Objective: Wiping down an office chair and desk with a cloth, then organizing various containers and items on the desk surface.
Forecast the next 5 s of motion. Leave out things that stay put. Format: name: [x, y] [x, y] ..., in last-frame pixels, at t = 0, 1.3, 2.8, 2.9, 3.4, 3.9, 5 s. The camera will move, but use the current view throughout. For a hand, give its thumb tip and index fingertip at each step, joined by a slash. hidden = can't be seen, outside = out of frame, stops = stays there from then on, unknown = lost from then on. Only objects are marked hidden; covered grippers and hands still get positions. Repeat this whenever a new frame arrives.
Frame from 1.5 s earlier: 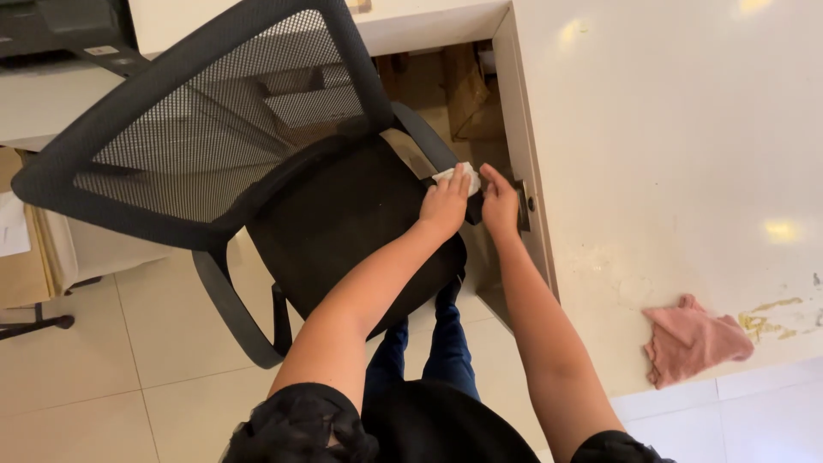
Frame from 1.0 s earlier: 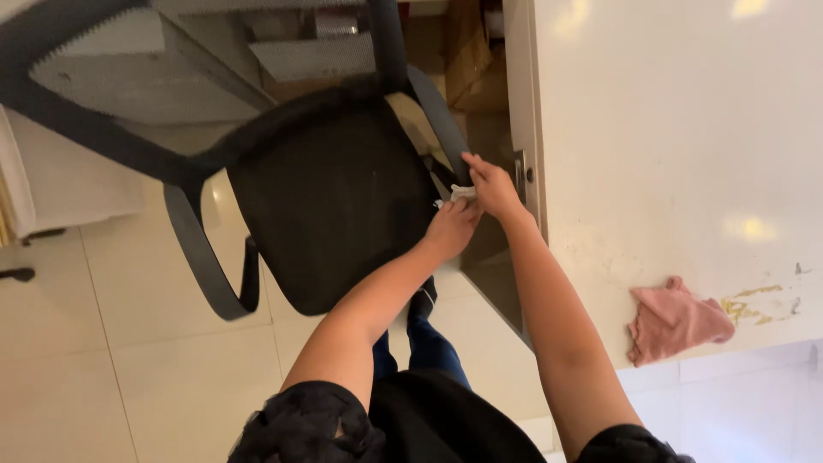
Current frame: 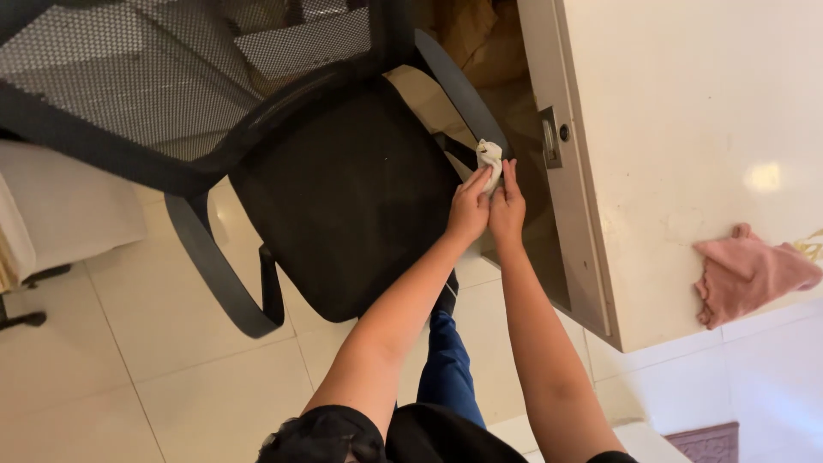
white wiping cloth: [489, 162] [454, 108] [407, 186] [354, 169] [350, 236] [345, 271] [283, 283]
left hand: [485, 196]/[494, 166] [443, 106]/[446, 106] [396, 191]/[407, 185] [362, 196]/[367, 180] [334, 239]/[341, 237] [323, 290]/[329, 278] [269, 300]/[267, 285]
right hand: [500, 192]/[504, 159] [477, 174]/[495, 147] [409, 246]/[421, 224] [396, 259]/[406, 240] [365, 281]/[364, 267] [331, 284]/[344, 261] [291, 322]/[295, 319]

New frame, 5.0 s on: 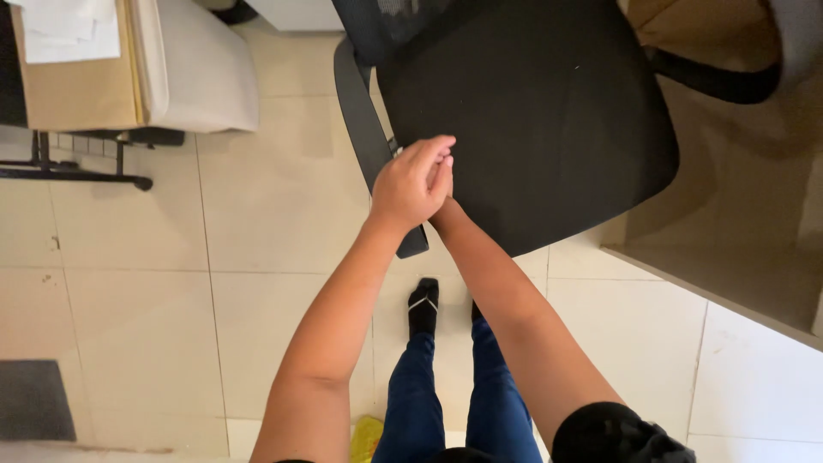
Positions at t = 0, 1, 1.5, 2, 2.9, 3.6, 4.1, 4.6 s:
white wiping cloth: [435, 159] [491, 138] [435, 79] [473, 103] [527, 245] outside outside outside
left hand: [446, 160]/[453, 141] [487, 173]/[490, 138] [432, 107]/[436, 85] [462, 132]/[471, 118] [494, 264]/[521, 251] outside outside outside
right hand: [408, 212]/[411, 211] [490, 160]/[497, 142] [500, 175]/[518, 162] [496, 176]/[513, 164] [542, 247]/[538, 245] outside outside/[808, 458] outside

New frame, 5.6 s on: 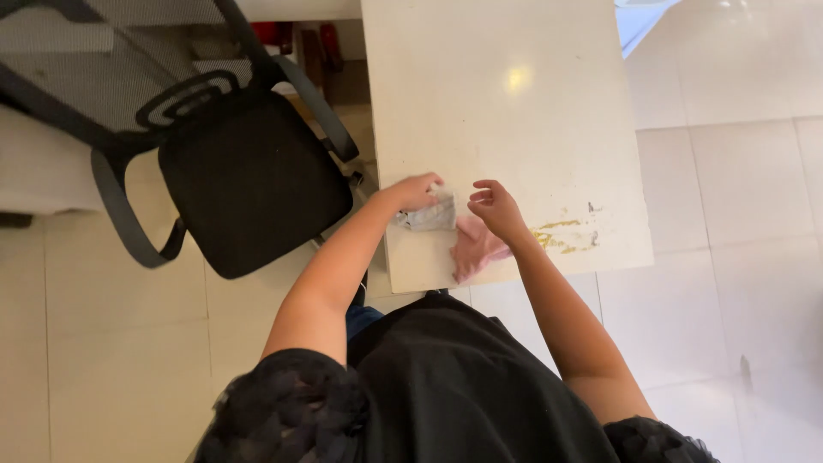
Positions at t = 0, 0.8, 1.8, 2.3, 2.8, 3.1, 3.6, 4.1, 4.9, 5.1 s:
white wiping cloth: [427, 212] [431, 157] outside outside [449, 55] [465, 114] [471, 174] [479, 178] [495, 77] [491, 41]
left hand: [437, 201]/[441, 183] [432, 176]/[435, 147] outside outside [448, 80]/[455, 49] [461, 143]/[470, 107] [462, 204]/[473, 169] [480, 185]/[490, 167] [500, 90]/[487, 66] [497, 54]/[483, 29]
right hand: [468, 208]/[476, 187] [442, 165]/[440, 140] outside outside [460, 64]/[461, 42] [478, 120]/[478, 98] [480, 188]/[482, 163] [490, 185]/[491, 164] [508, 86]/[503, 65] [505, 47]/[499, 26]

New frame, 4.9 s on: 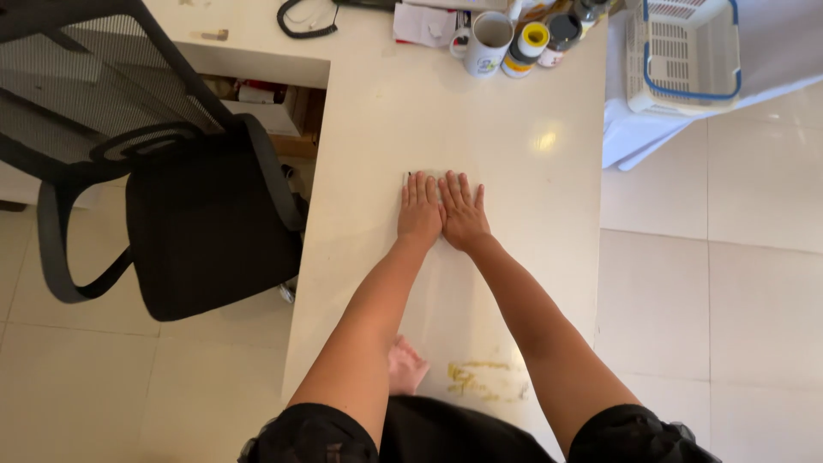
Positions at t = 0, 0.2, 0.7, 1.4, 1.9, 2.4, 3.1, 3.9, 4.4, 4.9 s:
white wiping cloth: [432, 193] [435, 156] [434, 107] [438, 133] [443, 231] [447, 326] [491, 313] [504, 257] [508, 198] [498, 119]
left hand: [437, 206]/[428, 179] [441, 168]/[432, 141] [437, 121]/[430, 95] [441, 146]/[434, 120] [445, 243]/[442, 215] [447, 334]/[453, 312] [487, 319]/[488, 296] [513, 270]/[503, 247] [516, 213]/[508, 192] [513, 128]/[499, 113]
right hand: [441, 206]/[441, 182] [444, 166]/[444, 143] [441, 116]/[443, 95] [445, 144]/[449, 123] [448, 251]/[453, 224] [453, 354]/[461, 321] [501, 336]/[504, 307] [522, 276]/[516, 249] [527, 213]/[522, 190] [515, 129]/[506, 106]

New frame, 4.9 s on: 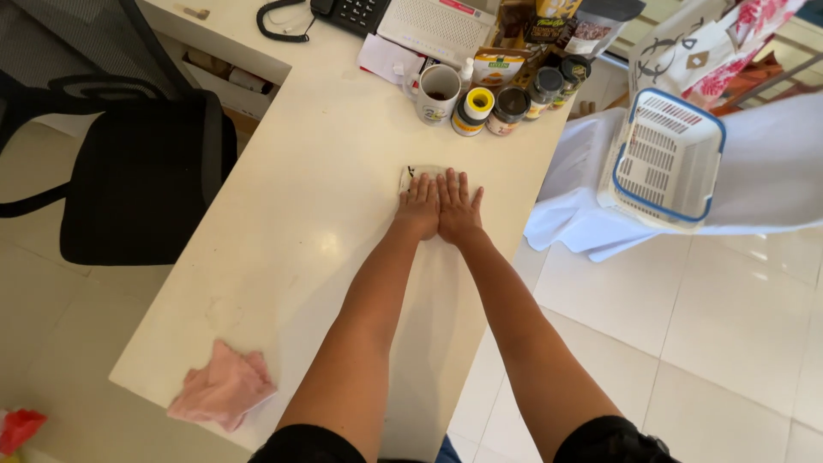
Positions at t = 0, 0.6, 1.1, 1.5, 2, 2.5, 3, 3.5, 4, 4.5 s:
white wiping cloth: [426, 186] [424, 175] [427, 268] [408, 370] [405, 366] [441, 284] [448, 216] [460, 174] [468, 169] [468, 169]
left hand: [435, 201]/[433, 182] [438, 191]/[434, 171] [443, 302]/[437, 274] [410, 427]/[412, 387] [400, 426]/[411, 380] [450, 321]/[450, 283] [459, 240]/[457, 211] [469, 190]/[468, 162] [466, 122]/[453, 110] [453, 94]/[413, 76]
right hand: [438, 202]/[439, 177] [440, 193]/[440, 167] [448, 310]/[443, 276] [420, 434]/[421, 393] [423, 436]/[421, 396] [481, 328]/[467, 299] [485, 245]/[471, 217] [491, 193]/[479, 166] [487, 145]/[475, 125] [461, 102]/[463, 71]

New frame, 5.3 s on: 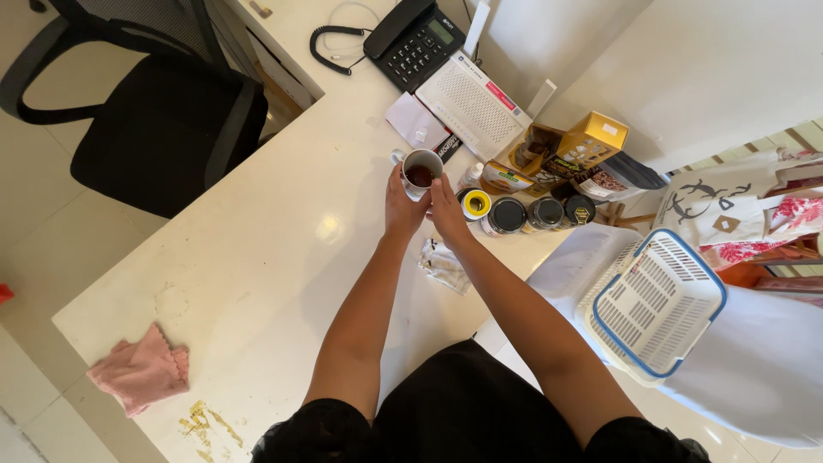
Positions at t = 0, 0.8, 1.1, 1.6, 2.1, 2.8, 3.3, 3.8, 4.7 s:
white printed mug: [420, 174] [394, 144] stops
small white bottle: [471, 175] [471, 175] [471, 175] [471, 175] [452, 165] [401, 162] [400, 164] [408, 162] [408, 162]
jar with yellow lid: [473, 205] [473, 205] [473, 205] [473, 205] [473, 205] [473, 205] [473, 205] [474, 207] [449, 180]
left hand: [435, 189]/[401, 164] [405, 161]/[371, 135] [405, 154]/[369, 131] [467, 185]/[460, 167] [458, 174]/[453, 158] [405, 166]/[400, 154] [404, 172]/[396, 158] [455, 217]/[451, 215] [443, 199]/[440, 198]
right hand: [435, 175]/[442, 173] [420, 148]/[414, 150] [421, 142]/[413, 142] [491, 184]/[489, 178] [466, 178]/[460, 163] [422, 171]/[411, 158] [435, 175]/[422, 169] [484, 205]/[493, 186] [444, 194]/[469, 162]

